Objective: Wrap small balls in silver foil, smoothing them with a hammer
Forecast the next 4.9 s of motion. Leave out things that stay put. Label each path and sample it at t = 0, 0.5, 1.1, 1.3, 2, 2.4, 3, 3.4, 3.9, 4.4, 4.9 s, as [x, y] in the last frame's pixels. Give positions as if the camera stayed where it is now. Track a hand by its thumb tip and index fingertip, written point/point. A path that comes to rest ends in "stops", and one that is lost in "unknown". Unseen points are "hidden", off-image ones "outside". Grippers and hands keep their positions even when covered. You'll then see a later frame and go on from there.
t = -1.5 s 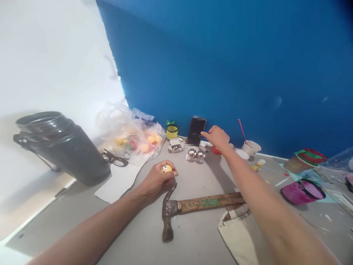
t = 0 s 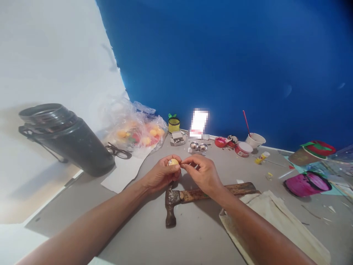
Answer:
claw hammer with wooden handle: [194, 196] [194, 196] [194, 196] [194, 196] [193, 196] [205, 159] [207, 160] [210, 159] [202, 175] [198, 183] [199, 184]
small yellow ball with silver patches: [173, 163] [176, 165] [177, 168] [177, 168] [169, 158] [171, 160] [174, 163] [174, 160] [169, 157] [165, 155] hidden
left hand: [183, 168]/[180, 164] [183, 173]/[184, 163] [185, 178]/[186, 168] [186, 178]/[186, 168] [175, 165]/[175, 152] unknown
right hand: [183, 164]/[181, 167] [181, 167]/[183, 167] [181, 169]/[183, 169] [181, 170]/[183, 170] [185, 207]/[183, 193] [194, 163]/[191, 161] [194, 158]/[193, 156] [195, 157]/[194, 154] [190, 175]/[192, 175] [184, 184]/[186, 183] [183, 186]/[186, 184]

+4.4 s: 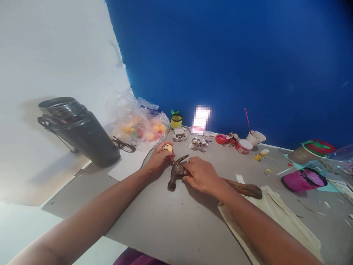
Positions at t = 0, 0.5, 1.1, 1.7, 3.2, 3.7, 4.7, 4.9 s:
claw hammer with wooden handle: [199, 176] [199, 176] [198, 176] [198, 176] [201, 185] stops
small yellow ball with silver patches: [168, 149] hidden hidden hidden hidden [183, 153] [184, 160] [183, 159]
left hand: [174, 153]/[174, 147] [180, 136]/[181, 137] [181, 137]/[181, 139] [180, 138]/[180, 141] [190, 156]/[192, 159] [187, 158]/[187, 149] [188, 166]/[188, 157] [188, 166]/[188, 157]
right hand: [185, 176]/[187, 176] [185, 178]/[187, 176] [184, 178]/[187, 175] [184, 178]/[185, 175] [189, 157]/[191, 156] [192, 156]/[192, 155] [187, 159]/[190, 160] [188, 159]/[189, 160]

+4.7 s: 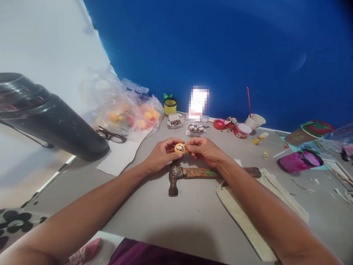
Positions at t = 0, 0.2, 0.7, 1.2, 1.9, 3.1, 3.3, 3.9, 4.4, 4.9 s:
claw hammer with wooden handle: [199, 173] [199, 173] [199, 173] [199, 173] [199, 173] [212, 149] [208, 141] [210, 144] [219, 167] [218, 173]
small yellow ball with silver patches: [180, 149] [179, 148] [179, 148] [178, 148] [179, 148] [170, 139] [173, 142] [174, 146] [180, 152] [184, 154]
left hand: [185, 155]/[184, 146] [184, 155]/[184, 146] [184, 153]/[184, 145] [184, 154]/[184, 145] [184, 154]/[184, 145] [174, 146]/[175, 137] [176, 149]/[179, 140] [179, 153]/[180, 145] [174, 160]/[183, 147] [204, 135]/[208, 128]
right hand: [184, 148]/[186, 149] [184, 148]/[185, 149] [185, 147]/[185, 147] [184, 147]/[186, 147] [182, 148]/[185, 149] [197, 150]/[194, 150] [196, 139]/[194, 137] [197, 139]/[195, 138] [205, 181]/[208, 173] [205, 189]/[205, 179]

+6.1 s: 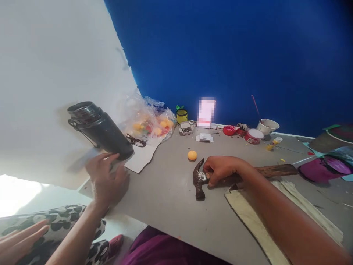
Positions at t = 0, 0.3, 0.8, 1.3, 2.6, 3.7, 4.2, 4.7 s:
small yellow ball with silver patches: [192, 155] [192, 154] [178, 142] hidden [192, 144] [193, 148] stops
pair of shiny silver balls: [136, 158] [103, 169] hidden hidden hidden hidden hidden hidden
tiny silver piece: [189, 148] [189, 148] [189, 148] [189, 148] [201, 140] [197, 142] stops
left hand: [123, 164]/[121, 156] [188, 160]/[192, 149] [181, 145]/[183, 145] [189, 146]/[190, 150] [198, 149]/[199, 138] [198, 151]/[197, 143] [201, 153]/[198, 145] [201, 153]/[198, 146]
right hand: [214, 188]/[213, 181] [213, 189]/[214, 180] [211, 187]/[212, 177] [210, 188]/[212, 177] [200, 142]/[199, 143] [197, 145]/[199, 147] stops

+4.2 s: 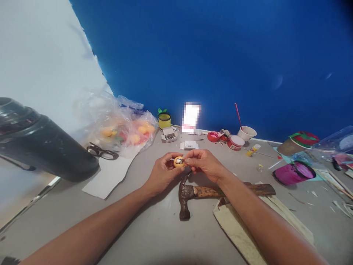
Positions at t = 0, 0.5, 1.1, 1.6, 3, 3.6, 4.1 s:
claw hammer with wooden handle: [210, 192] [210, 192] [210, 192] [210, 192] hidden [213, 177] [215, 183]
small yellow ball with silver patches: [179, 162] [179, 163] [180, 164] [180, 163] [176, 157] [169, 155] [172, 164]
left hand: [188, 168]/[183, 158] [188, 169]/[184, 159] [189, 170]/[184, 159] [188, 169]/[184, 158] [182, 162]/[179, 155] [174, 160]/[171, 149] [171, 168]/[177, 165]

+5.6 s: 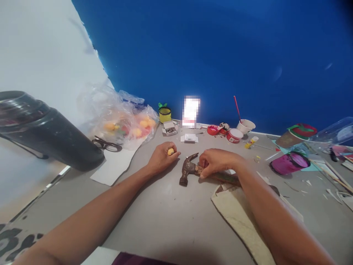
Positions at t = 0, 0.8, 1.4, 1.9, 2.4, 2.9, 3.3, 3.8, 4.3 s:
small yellow ball with silver patches: [171, 152] [171, 151] [173, 153] [176, 152] [175, 152] [176, 152] [177, 153] stops
left hand: [178, 153]/[175, 155] [174, 148]/[176, 145] [173, 151]/[179, 146] [174, 150]/[182, 146] [175, 150]/[181, 148] [175, 148]/[181, 147] [177, 146]/[182, 151] [178, 147]/[182, 155] [179, 148]/[181, 156]
right hand: [202, 177]/[206, 172] [189, 161]/[189, 159] [187, 153]/[185, 150] [186, 148]/[183, 148] [187, 147]/[188, 145] [186, 149]/[188, 148] [183, 151]/[184, 152] [183, 153]/[183, 154] [183, 155]/[184, 154]

